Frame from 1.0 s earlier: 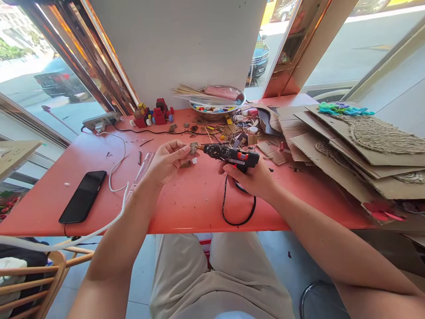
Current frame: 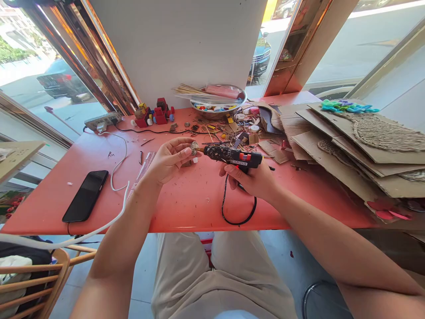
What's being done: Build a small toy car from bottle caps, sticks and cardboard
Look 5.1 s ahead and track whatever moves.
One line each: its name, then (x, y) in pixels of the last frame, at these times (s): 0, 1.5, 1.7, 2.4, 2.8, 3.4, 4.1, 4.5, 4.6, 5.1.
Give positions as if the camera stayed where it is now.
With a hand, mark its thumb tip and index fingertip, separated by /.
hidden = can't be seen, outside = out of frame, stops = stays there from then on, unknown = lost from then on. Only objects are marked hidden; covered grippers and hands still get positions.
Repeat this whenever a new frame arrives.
black hot glue gun: (234, 156) (234, 159) (231, 163) (245, 152) (247, 152) (243, 153) (239, 155) (239, 155) (239, 155) (251, 142)
small cardboard piece: (194, 148) (192, 149) (192, 149) (182, 163) (183, 161) (184, 160) (184, 159) (185, 160) (185, 160) hidden
left hand: (195, 150)/(190, 142) (191, 150)/(190, 143) (190, 149)/(190, 143) (180, 165)/(187, 164) (178, 166)/(186, 164) (180, 165)/(188, 159) (181, 164)/(188, 159) (182, 163)/(187, 161) (182, 163)/(187, 163) (183, 160)/(188, 152)
right hand: (216, 164)/(224, 176) (216, 166)/(230, 171) (215, 169)/(233, 171) (226, 159)/(230, 166) (227, 159)/(231, 166) (224, 160)/(229, 168) (222, 162)/(228, 170) (220, 161)/(228, 170) (220, 161)/(228, 169) (231, 147)/(245, 152)

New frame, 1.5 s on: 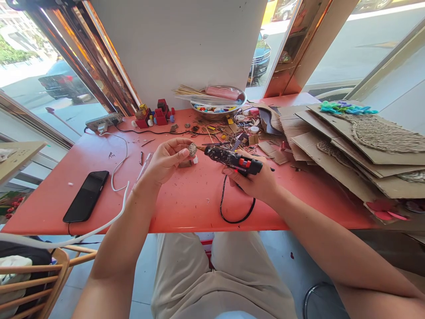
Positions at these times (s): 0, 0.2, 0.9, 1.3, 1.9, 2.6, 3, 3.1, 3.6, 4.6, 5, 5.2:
black hot glue gun: (234, 159) (231, 164) (245, 152) (246, 151) (243, 151) (242, 153) (242, 153) (243, 153) (252, 141) (278, 169) (248, 174) (246, 178)
small cardboard piece: (193, 150) (193, 150) (182, 164) (183, 162) (184, 160) (185, 159) (185, 161) (186, 161) hidden hidden hidden hidden
left hand: (191, 151)/(190, 144) (190, 149)/(190, 144) (180, 165)/(187, 165) (178, 166)/(186, 165) (180, 166)/(188, 160) (181, 164)/(188, 159) (182, 163)/(187, 161) (182, 163)/(187, 164) (183, 160)/(188, 152) (176, 145)/(176, 150) stops
right hand: (216, 166)/(229, 171) (215, 169)/(232, 172) (226, 160)/(230, 167) (227, 160)/(231, 166) (223, 161)/(229, 169) (222, 162)/(228, 171) (220, 162)/(228, 170) (220, 162)/(227, 169) (231, 147)/(245, 153) (268, 177)/(272, 174) (238, 182)/(242, 175) (232, 189)/(234, 174)

